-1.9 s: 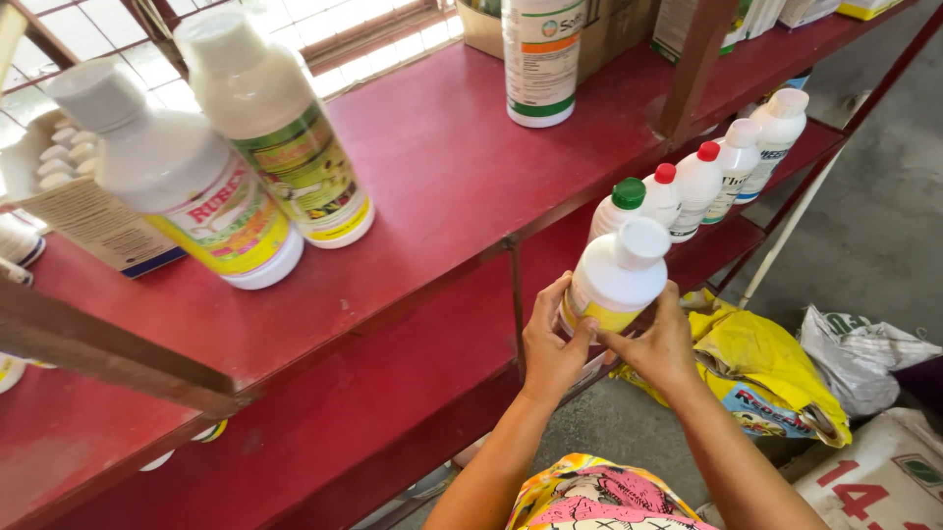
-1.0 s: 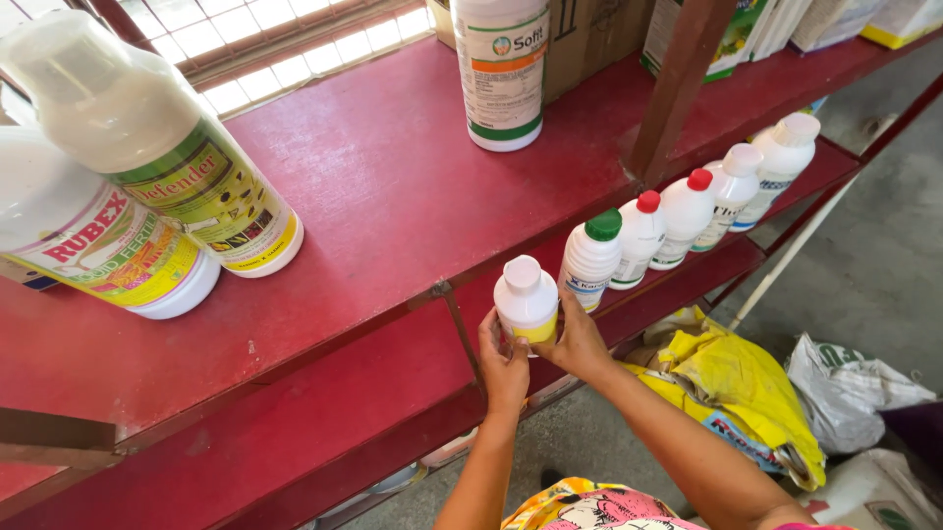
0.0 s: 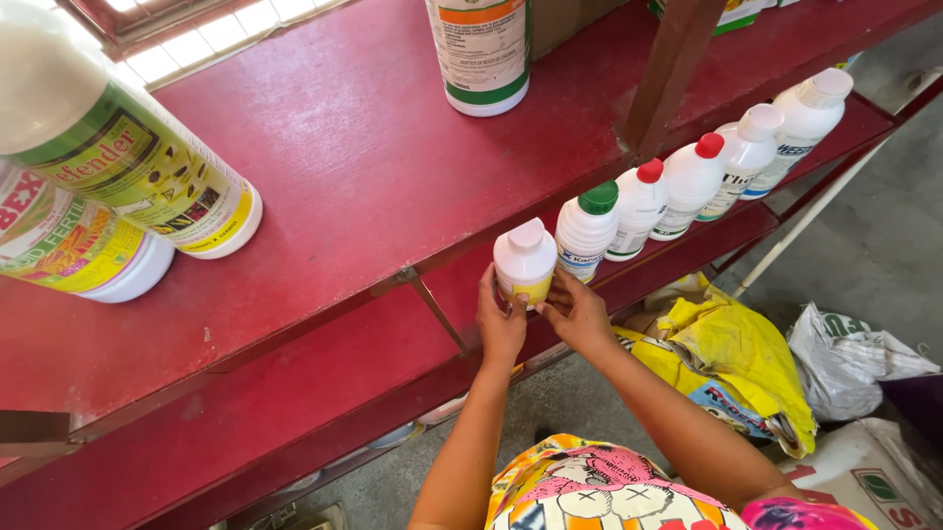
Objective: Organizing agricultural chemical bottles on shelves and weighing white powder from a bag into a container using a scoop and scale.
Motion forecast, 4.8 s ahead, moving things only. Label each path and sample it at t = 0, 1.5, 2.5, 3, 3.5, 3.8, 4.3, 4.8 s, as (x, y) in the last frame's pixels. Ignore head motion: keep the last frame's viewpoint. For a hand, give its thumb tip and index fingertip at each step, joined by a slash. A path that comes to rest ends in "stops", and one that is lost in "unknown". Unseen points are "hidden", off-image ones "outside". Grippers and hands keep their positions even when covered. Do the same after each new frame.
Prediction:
white bottle with pale cap and plain yellow label: (525, 265) (495, 278) stops
white Sofit bottle with green cap and orange stripe: (480, 41) (480, 41) (443, 0) outside (581, 159) (587, 331) (529, 303) (488, 307)
left hand: (526, 293)/(493, 263) (418, 211)/(393, 148) (441, 108)/(397, 75) (486, 142)/(367, 55) (493, 294)/(361, 187) (501, 388)/(440, 313) (500, 358)/(465, 309) (432, 349)/(432, 328)
right hand: (538, 306)/(552, 261) (442, 240)/(472, 143) (463, 133)/(502, 32) (414, 89)/outside (464, 265)/(578, 147) (488, 410)/(584, 302) (492, 348)/(534, 284) (467, 337)/(503, 284)

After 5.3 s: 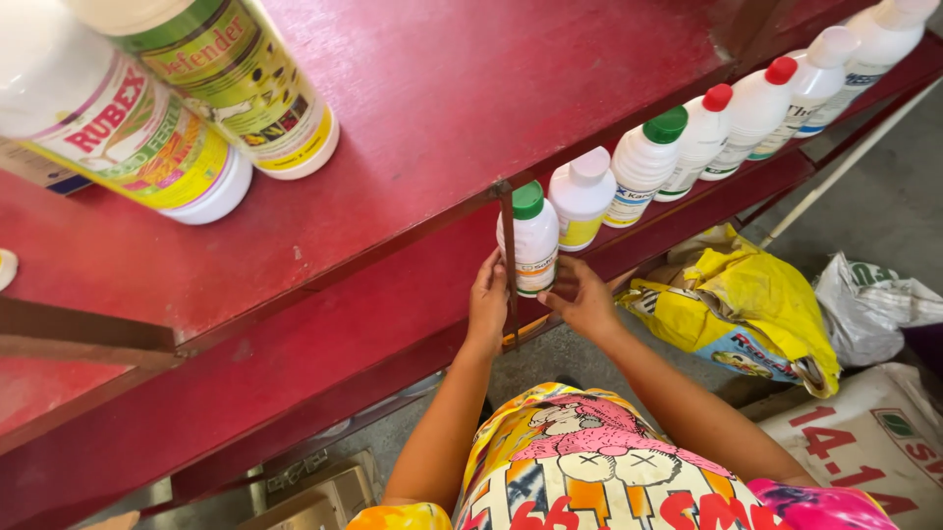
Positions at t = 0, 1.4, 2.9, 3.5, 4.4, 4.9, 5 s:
white Sofit bottle with green cap and orange stripe: (529, 240) (513, 255) stops
cream Defender bottle with green label: (236, 74) (236, 74) (265, 105) (421, 364) (455, 280) (461, 278) (464, 279)
left hand: (498, 264)/(503, 247) (481, 337)/(473, 319) (267, 236)/(158, 156) (442, 411)/(398, 364) (453, 316)/(418, 275) (469, 318)/(434, 281) (472, 317)/(437, 281)
right hand: (539, 296)/(554, 254) (517, 316)/(500, 276) (292, 240)/(305, 81) (448, 422)/(445, 322) (471, 342)/(485, 277) (472, 364)/(486, 301) (474, 366)/(487, 301)

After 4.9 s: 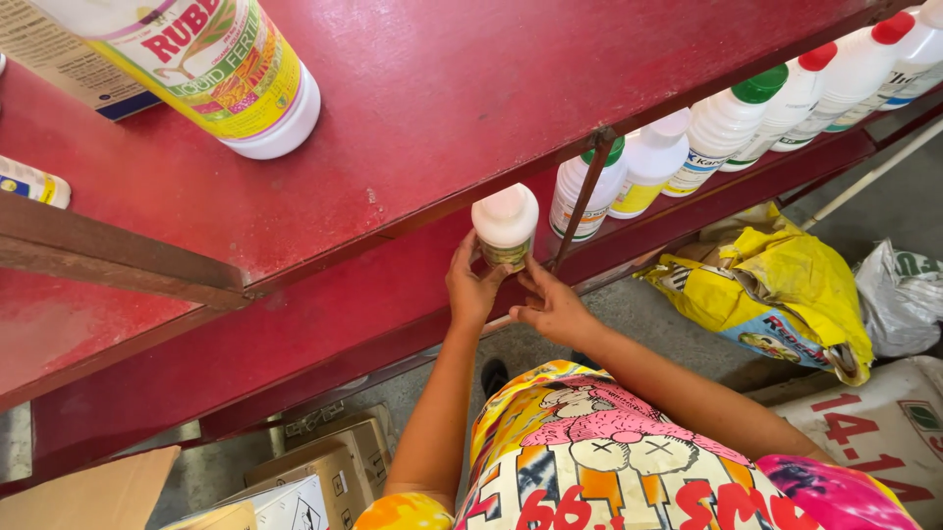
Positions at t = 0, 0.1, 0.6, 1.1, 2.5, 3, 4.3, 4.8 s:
cream Defender bottle with green label: (505, 227) (509, 227) (523, 219) (527, 214) (524, 229) stops
white Rubex liquid fertilizer bottle: (203, 62) (203, 62) (203, 62) (203, 62) (202, 31) (437, 228) (453, 259) (461, 259)
left hand: (511, 267)/(478, 227) (515, 266)/(482, 227) (528, 262)/(495, 228) (524, 264)/(496, 232) (188, 160)/(122, 92) (394, 366)/(286, 317) (443, 292)/(414, 258) (464, 289)/(425, 254)
right hand: (513, 313)/(529, 252) (514, 315)/(530, 252) (525, 316)/(537, 252) (535, 325)/(536, 255) (248, 133)/outside (447, 354)/(473, 199) (467, 292)/(479, 235) (480, 314)/(491, 256)

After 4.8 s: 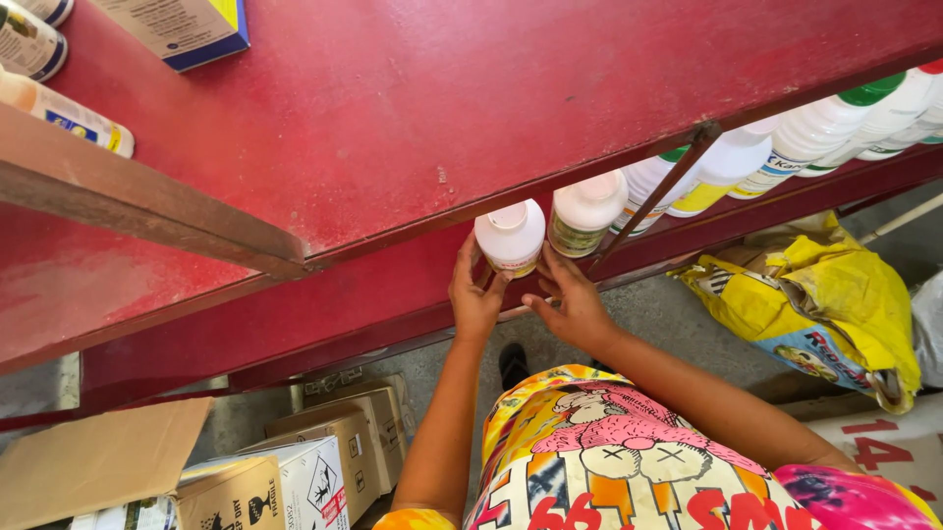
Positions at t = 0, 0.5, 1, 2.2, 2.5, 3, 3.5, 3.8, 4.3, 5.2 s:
left hand: (511, 270)/(476, 229) (535, 297)/(501, 270) (729, 302)/(723, 238) outside outside outside outside outside outside outside
right hand: (527, 298)/(545, 239) (572, 315)/(580, 254) (753, 306)/(788, 244) outside outside outside outside outside outside unknown

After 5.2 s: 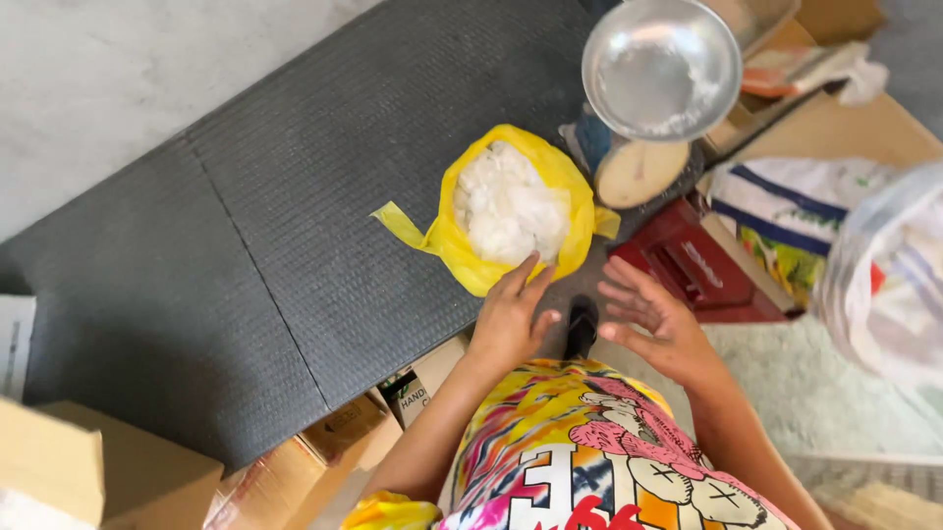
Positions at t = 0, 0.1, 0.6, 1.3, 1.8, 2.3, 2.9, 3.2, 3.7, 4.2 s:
small clear plastic bag: (539, 218) (539, 218) (542, 211) (540, 213) (560, 228) (555, 247) (635, 160) (652, 115) (673, 91) (672, 77)
left hand: (556, 318)/(551, 267) (559, 299)/(549, 251) (559, 253)/(561, 219) (551, 247)/(548, 218) (572, 244)/(563, 244) (529, 243)/(520, 229) (639, 149)/(631, 151) (663, 55)/(655, 60) (636, 25)/(649, 15) (635, 55)/(640, 44)
right hand: (607, 332)/(619, 260) (616, 309)/(615, 238) (624, 263)/(603, 206) (606, 250)/(587, 201) (576, 230)/(570, 188) (596, 242)/(586, 241) (676, 148)/(668, 123) (732, 82)/(723, 75) (723, 71)/(713, 58) (766, 29)/(744, 15)

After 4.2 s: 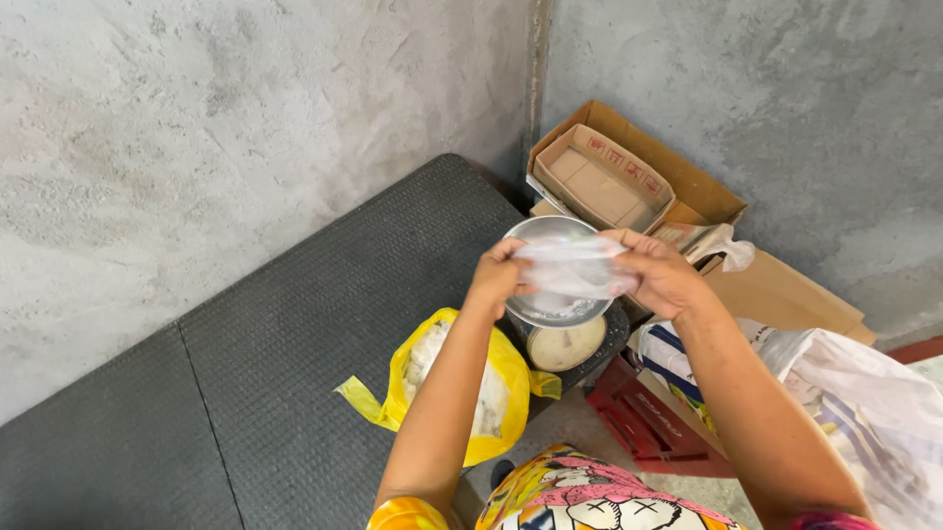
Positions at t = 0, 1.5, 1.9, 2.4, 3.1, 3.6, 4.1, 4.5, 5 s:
small clear plastic bag: (567, 269) (556, 278) (553, 291) stops
white woven sack of powder: (832, 412) (832, 412) (832, 412) (832, 430) (824, 388) (824, 393) (819, 401) (817, 407) (819, 409)
red plastic scoop: (788, 417) (788, 417) (788, 417) (788, 417) (788, 417) (740, 378) (731, 381) (723, 386) (735, 379)
left hand: (532, 259)/(534, 251) (556, 302)/(557, 269) (654, 322)/(654, 297) (785, 425)/(745, 362) (721, 361)/(707, 336) (729, 362)/(708, 336) (727, 370)/(710, 342) (730, 372)/(710, 345) (735, 372)/(720, 347)
right hand: (608, 250)/(594, 238) (586, 302)/(574, 259) (687, 371)/(696, 337) (900, 451)/outside outside (779, 406)/(767, 369) (755, 408)/(754, 384) (750, 428)/(749, 407) (753, 404)/(760, 379)

